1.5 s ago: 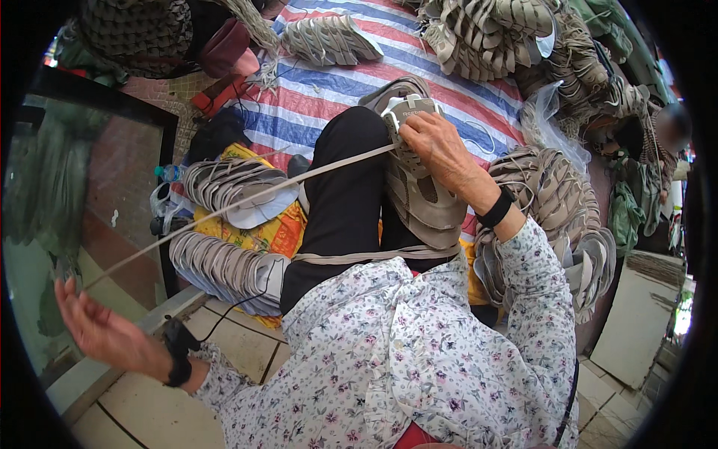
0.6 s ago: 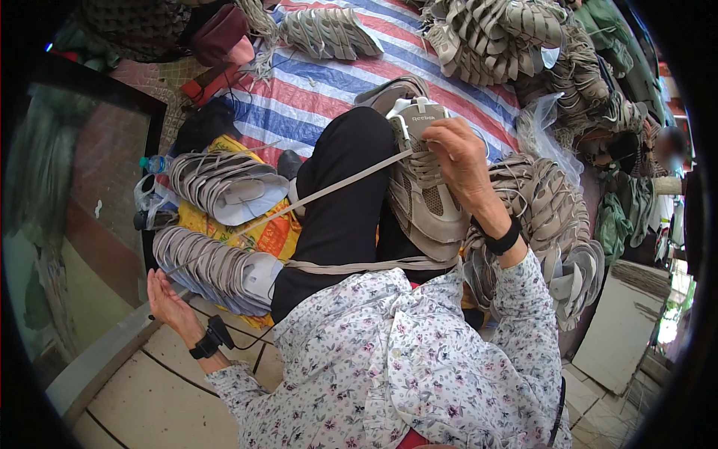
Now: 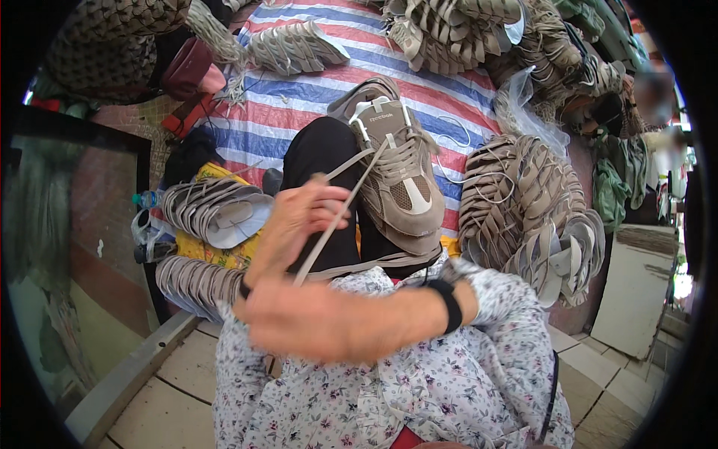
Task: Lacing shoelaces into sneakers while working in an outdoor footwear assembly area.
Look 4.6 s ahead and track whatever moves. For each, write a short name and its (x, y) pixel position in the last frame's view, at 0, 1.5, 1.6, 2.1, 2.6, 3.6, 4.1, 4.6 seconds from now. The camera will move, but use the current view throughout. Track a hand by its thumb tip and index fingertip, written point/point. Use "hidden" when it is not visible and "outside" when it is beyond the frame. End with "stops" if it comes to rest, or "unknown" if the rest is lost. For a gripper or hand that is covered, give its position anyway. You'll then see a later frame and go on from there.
left hand: (320, 178)/(345, 194) (355, 148)/(360, 156) (368, 148)/(372, 156) (370, 152)/(361, 159) (373, 145)/(364, 152) (376, 135)/(369, 143) (356, 140)/(373, 143) (375, 160)/(368, 151)
right hand: (288, 345)/(277, 339) (326, 304)/(334, 302) (325, 303)/(333, 301) (323, 297)/(332, 296) (320, 283)/(329, 283) (329, 264)/(324, 253) (401, 145)/(397, 138) (406, 147)/(398, 134)

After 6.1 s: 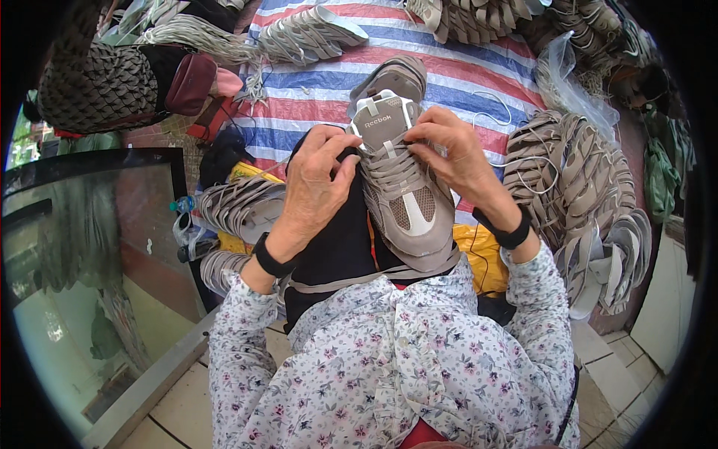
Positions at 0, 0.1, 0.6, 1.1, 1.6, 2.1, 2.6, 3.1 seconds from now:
left hand: (350, 159)/(355, 142) (355, 158)/(361, 141) (352, 155)/(358, 142) (401, 167)/(405, 140) (382, 150)/(383, 139) (376, 145)/(377, 142) (368, 156)/(365, 143) (334, 159)/(330, 162)
right hand: (415, 147)/(411, 136) (409, 149)/(405, 140) (407, 156)/(407, 149) (413, 143)/(399, 137) (422, 148)/(415, 141) (405, 155)/(406, 151) (414, 142)/(417, 150) (405, 144)/(419, 150)

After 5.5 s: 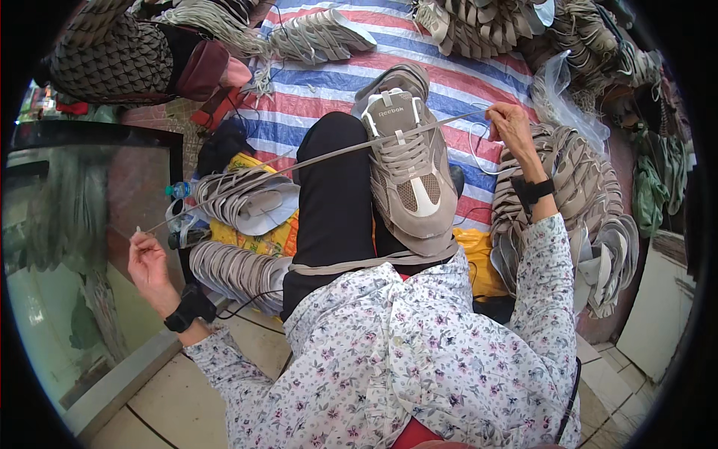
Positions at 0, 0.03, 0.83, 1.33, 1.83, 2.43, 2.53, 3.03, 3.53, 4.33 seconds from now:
left hand: (131, 238)/(132, 230) (133, 240)/(134, 233) (334, 156)/(340, 147) (385, 148)/(380, 141) (389, 145)/(376, 140) (376, 145)/(369, 146) (373, 145)/(365, 145) (281, 121)/(291, 110) (148, 186)/(143, 169) (103, 227)/(103, 214)
right hand: (491, 112)/(486, 118) (489, 111)/(485, 117) (434, 145)/(426, 133) (415, 146)/(418, 138) (413, 144)/(422, 140) (423, 136)/(428, 134) (420, 137)/(425, 137) (478, 110)/(469, 105) (425, 126)/(428, 119) (522, 102)/(513, 90)

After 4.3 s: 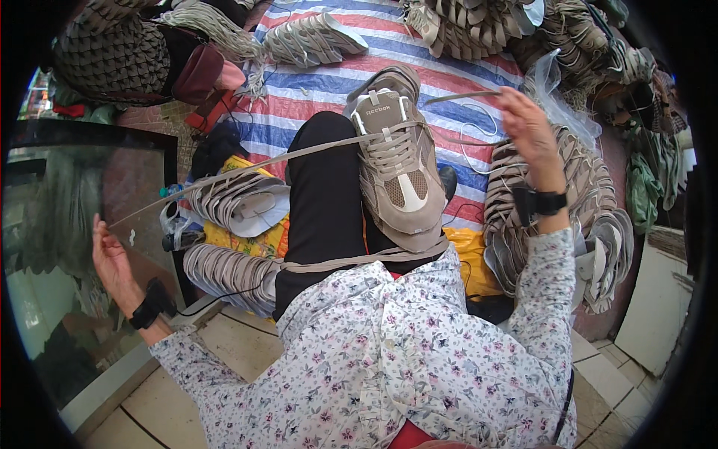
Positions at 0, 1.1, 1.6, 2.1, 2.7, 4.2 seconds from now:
flat taupe shoelace: (389, 143) (392, 140) (389, 147) (389, 148) (390, 146) (381, 167)
left hand: (97, 229)/(96, 216) (361, 140)/(358, 153) (352, 139)/(349, 140) (350, 140)/(351, 133) (353, 140)/(352, 134) (361, 141)/(361, 138)
right hand: (509, 98)/(501, 87) (590, 199)/(588, 195) (430, 130)/(425, 125) (421, 124)/(416, 119) (423, 123)/(418, 116) (380, 140)/(369, 131)

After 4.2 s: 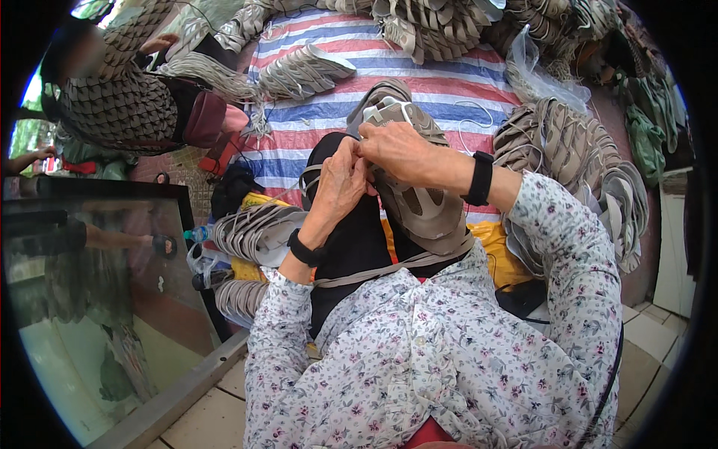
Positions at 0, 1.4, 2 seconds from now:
flat taupe shoelace: (390, 178) (403, 159) (405, 164)
left hand: (366, 157)/(365, 154) (379, 144)/(387, 137) (398, 138)/(402, 132)
right hand: (383, 153)/(372, 147) (463, 34)/(459, 38) (419, 141)/(417, 138)

